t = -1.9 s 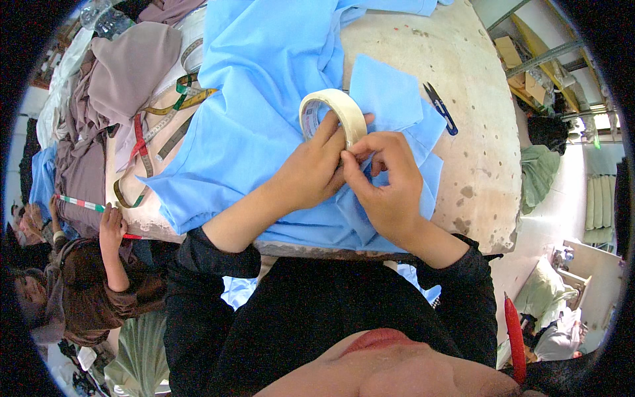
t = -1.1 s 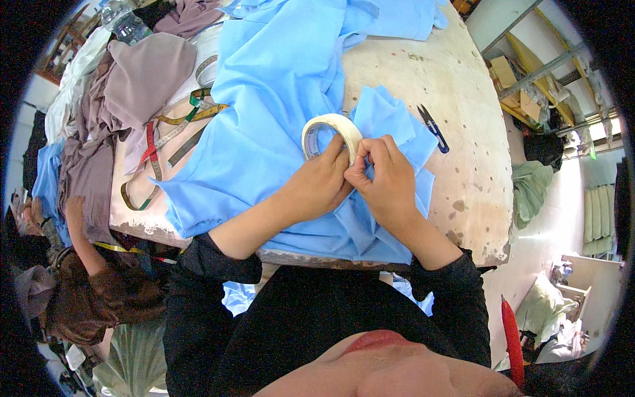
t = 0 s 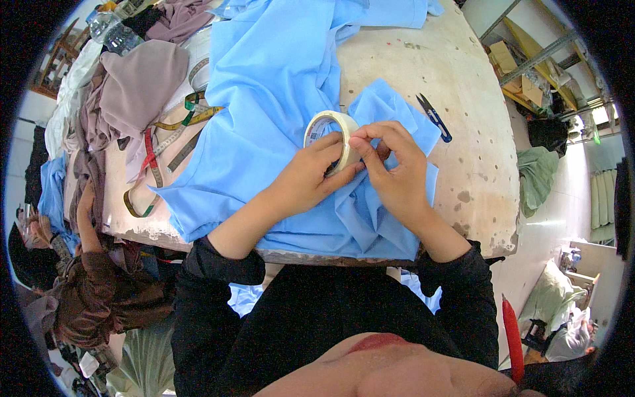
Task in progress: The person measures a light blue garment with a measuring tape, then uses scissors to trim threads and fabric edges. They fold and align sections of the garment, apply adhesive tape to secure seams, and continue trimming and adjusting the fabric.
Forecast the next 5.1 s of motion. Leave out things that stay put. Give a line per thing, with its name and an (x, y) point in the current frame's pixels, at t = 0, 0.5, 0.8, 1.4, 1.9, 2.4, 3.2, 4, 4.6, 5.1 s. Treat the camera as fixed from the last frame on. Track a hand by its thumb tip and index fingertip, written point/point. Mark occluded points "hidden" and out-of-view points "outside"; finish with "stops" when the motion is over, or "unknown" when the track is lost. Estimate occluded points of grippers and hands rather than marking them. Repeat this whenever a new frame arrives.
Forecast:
roll of cream masking tape: (331, 139) (333, 140) (338, 139) (330, 138) (326, 139) (328, 141) (327, 139) (318, 130) (321, 133) (323, 135)
crumpled scrap of masking tape: hidden hidden hidden hidden hidden hidden hidden (380, 137) (380, 142) (400, 118)
left hand: (357, 170)/(357, 155) (358, 172)/(352, 151) (360, 165)/(351, 141) (347, 156)/(351, 146) (346, 157)/(347, 153) (344, 156)/(346, 152) (341, 158)/(343, 150) (328, 131)/(333, 133) (337, 136)/(338, 139) (339, 138)/(340, 138)
right hand: (359, 142)/(359, 136) (364, 140)/(367, 138) (369, 142)/(370, 138) (369, 133)/(378, 112) (360, 152)/(356, 147) (361, 153)/(350, 151) (356, 152)/(355, 146) (375, 136)/(371, 128) (379, 137)/(367, 133) (382, 143)/(363, 137)

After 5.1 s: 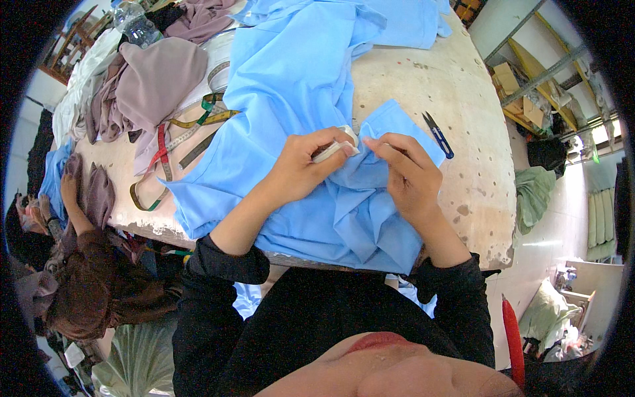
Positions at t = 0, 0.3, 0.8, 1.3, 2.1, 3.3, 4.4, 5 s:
crumpled scrap of masking tape: (408, 133) (419, 121) hidden hidden (264, 92) stops
left hand: (351, 147)/(351, 149) (350, 149)/(349, 150) (351, 148)/(351, 149) (349, 149)/(351, 149) (346, 173)/(356, 153) (350, 162)/(348, 157) (345, 152)/(346, 145) (339, 146)/(344, 127)
right hand: (390, 155)/(373, 148) (421, 121)/(416, 114) (386, 141)/(384, 132) (435, 117)/(469, 104) (366, 162)/(365, 138) (361, 169)/(363, 162) (355, 161)/(353, 148) (354, 152)/(352, 142)

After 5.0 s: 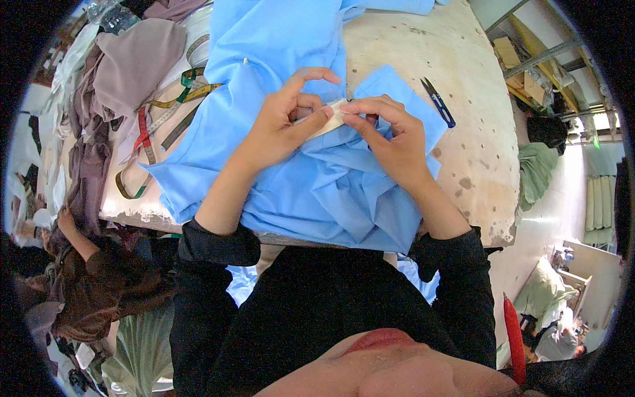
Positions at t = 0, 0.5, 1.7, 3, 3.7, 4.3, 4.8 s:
roll of cream masking tape: (325, 118) (324, 121) (327, 122) (421, 64) stops
light blue garment: (286, 116) (286, 116) (286, 116) (293, 128) (300, 125) (300, 119) (300, 119)
small flat piece of masking tape: hidden hidden hidden hidden (484, 56) (485, 70) (490, 73)
left hand: (329, 113)/(335, 93) (331, 116)/(335, 103) (321, 106)/(338, 98) (340, 128)/(324, 77) (348, 151)/(345, 90) (339, 134)/(309, 64) (340, 143)/(308, 66)
right hand: (346, 120)/(344, 109) (350, 118)/(344, 111) (361, 116)/(369, 67) (396, 84)/(442, 32) (413, 87)/(477, 53) (434, 85)/(490, 72) (442, 92)/(489, 74)

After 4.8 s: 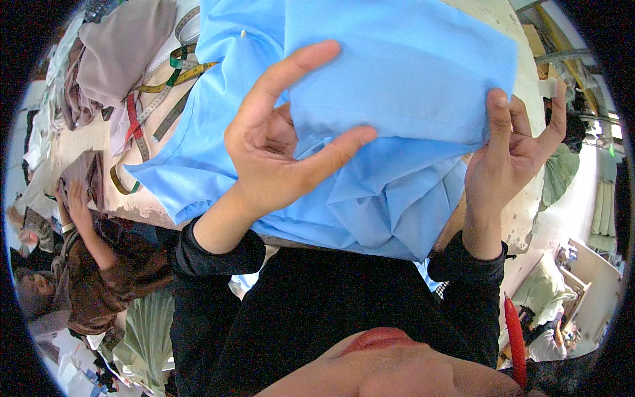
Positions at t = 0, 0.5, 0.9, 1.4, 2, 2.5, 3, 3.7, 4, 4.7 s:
light blue garment: (313, 116) (301, 118) (291, 129) (290, 134) (325, 121) (314, 120) (311, 121) (311, 121) (313, 125) (312, 128)
small flat piece of masking tape: (548, 87) (535, 70) (489, 52) (494, 64) (532, 92) (517, 81) (519, 85) (487, 90) (470, 92) hidden
left hand: (362, 146)/(324, 47) (345, 124)/(297, 39) (277, 157)/(282, 141) (320, 155)/(308, 157) (303, 119)/(301, 50) (325, 136)/(331, 43) (326, 136)/(331, 42) (363, 147)/(358, 112) (372, 159)/(372, 115) (370, 162)/(379, 115)
right hand: (492, 96)/(544, 84) (482, 89)/(533, 71) (451, 115)/(488, 53) (431, 116)/(492, 59) (471, 123)/(533, 85) (472, 108)/(519, 77) (476, 107)/(526, 84) (429, 134)/(478, 103) (411, 140)/(465, 81) (399, 145)/(434, 88)

